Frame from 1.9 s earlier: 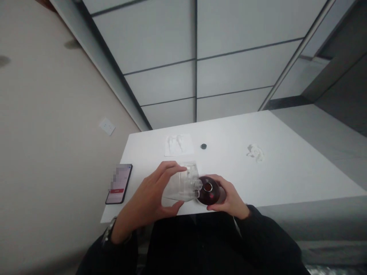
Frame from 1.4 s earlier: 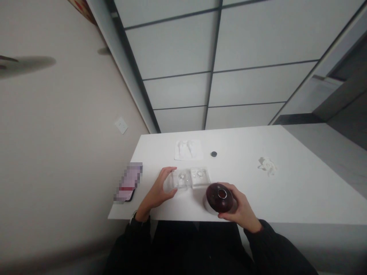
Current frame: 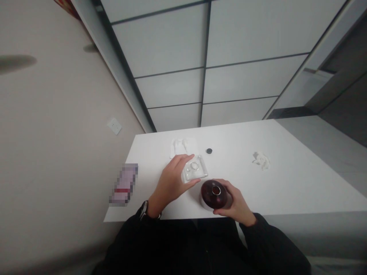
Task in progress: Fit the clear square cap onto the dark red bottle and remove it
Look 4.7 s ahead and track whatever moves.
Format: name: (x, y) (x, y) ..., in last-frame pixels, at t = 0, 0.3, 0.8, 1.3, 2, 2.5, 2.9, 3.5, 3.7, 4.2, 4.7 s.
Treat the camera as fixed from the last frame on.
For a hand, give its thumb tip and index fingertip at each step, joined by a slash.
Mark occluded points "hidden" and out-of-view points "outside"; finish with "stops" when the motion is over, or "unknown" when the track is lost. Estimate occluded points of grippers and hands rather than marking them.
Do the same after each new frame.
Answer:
clear square glass bottle: (194, 170) (187, 175) (183, 179) (184, 183) (186, 189) (187, 192) (190, 190) (192, 188) (193, 187) stops
left hand: (198, 178)/(195, 157) (191, 188)/(177, 171) (187, 189)/(174, 178) (189, 194)/(179, 177) (189, 202)/(181, 176) (193, 207)/(192, 188) (196, 206)/(198, 187) (201, 204)/(205, 184) (202, 204)/(206, 184) (203, 203)/(208, 186) (206, 202)/(211, 186)

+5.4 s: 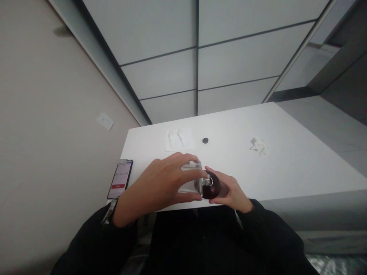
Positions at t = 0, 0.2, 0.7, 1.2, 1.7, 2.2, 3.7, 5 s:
left hand: (199, 194)/(205, 177) (198, 195)/(205, 177) (199, 195)/(206, 177) (199, 195)/(206, 177) (198, 194)/(206, 176) (198, 194)/(206, 177) (200, 194)/(207, 174) (199, 195)/(203, 165)

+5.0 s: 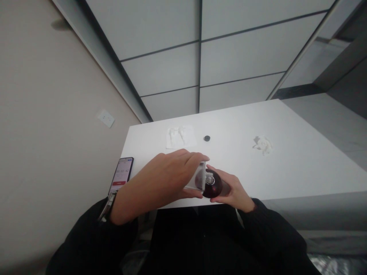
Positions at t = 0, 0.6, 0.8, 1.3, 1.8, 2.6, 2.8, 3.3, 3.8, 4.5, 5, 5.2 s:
clear square glass bottle: (193, 176) (194, 177) (194, 176) (193, 176) (193, 176) (194, 176) (195, 176) (198, 177) (199, 178) (202, 179) stops

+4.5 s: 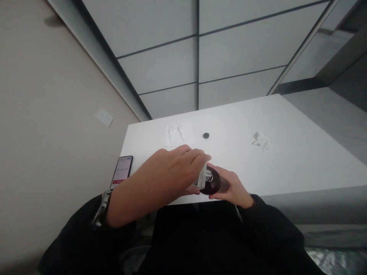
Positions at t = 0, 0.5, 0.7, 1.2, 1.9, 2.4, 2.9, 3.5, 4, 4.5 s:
clear square glass bottle: (198, 176) (200, 176) (200, 177) (202, 180) (203, 182) (203, 183) (204, 185) hidden hidden (198, 176)
left hand: (195, 189)/(202, 163) (194, 189)/(202, 163) (193, 188)/(203, 164) (193, 185)/(201, 164) (195, 172)/(199, 166) (195, 170)/(199, 166) (194, 171)/(198, 169) (195, 173)/(199, 170) (198, 173)/(201, 170) (191, 182)/(203, 160)

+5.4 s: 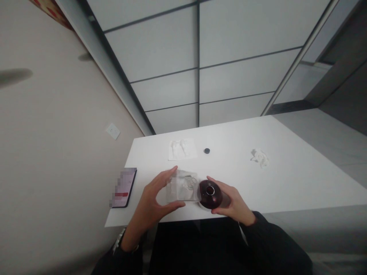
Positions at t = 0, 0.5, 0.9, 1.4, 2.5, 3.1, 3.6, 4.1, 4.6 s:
clear square glass bottle: (182, 188) (185, 192) (188, 190) (192, 188) (199, 186) (202, 187) (205, 186) (208, 186) (211, 186)
left hand: (182, 199)/(176, 169) (195, 207)/(192, 186) (198, 214)/(196, 192) (201, 212)/(200, 187) (208, 205)/(207, 186) (208, 203)/(209, 185) (210, 205)/(212, 186) (213, 204)/(213, 186) (212, 205)/(215, 186)

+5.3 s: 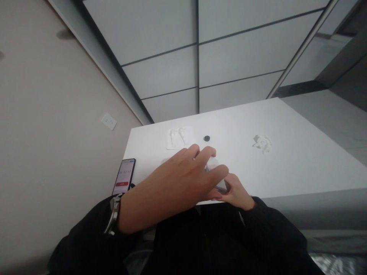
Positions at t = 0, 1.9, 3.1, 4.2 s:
clear square glass bottle: (215, 174) hidden (174, 173) (191, 176)
left hand: (218, 193)/(215, 174) (225, 179)/(223, 179) (175, 191)/(159, 153) (197, 193)/(202, 177)

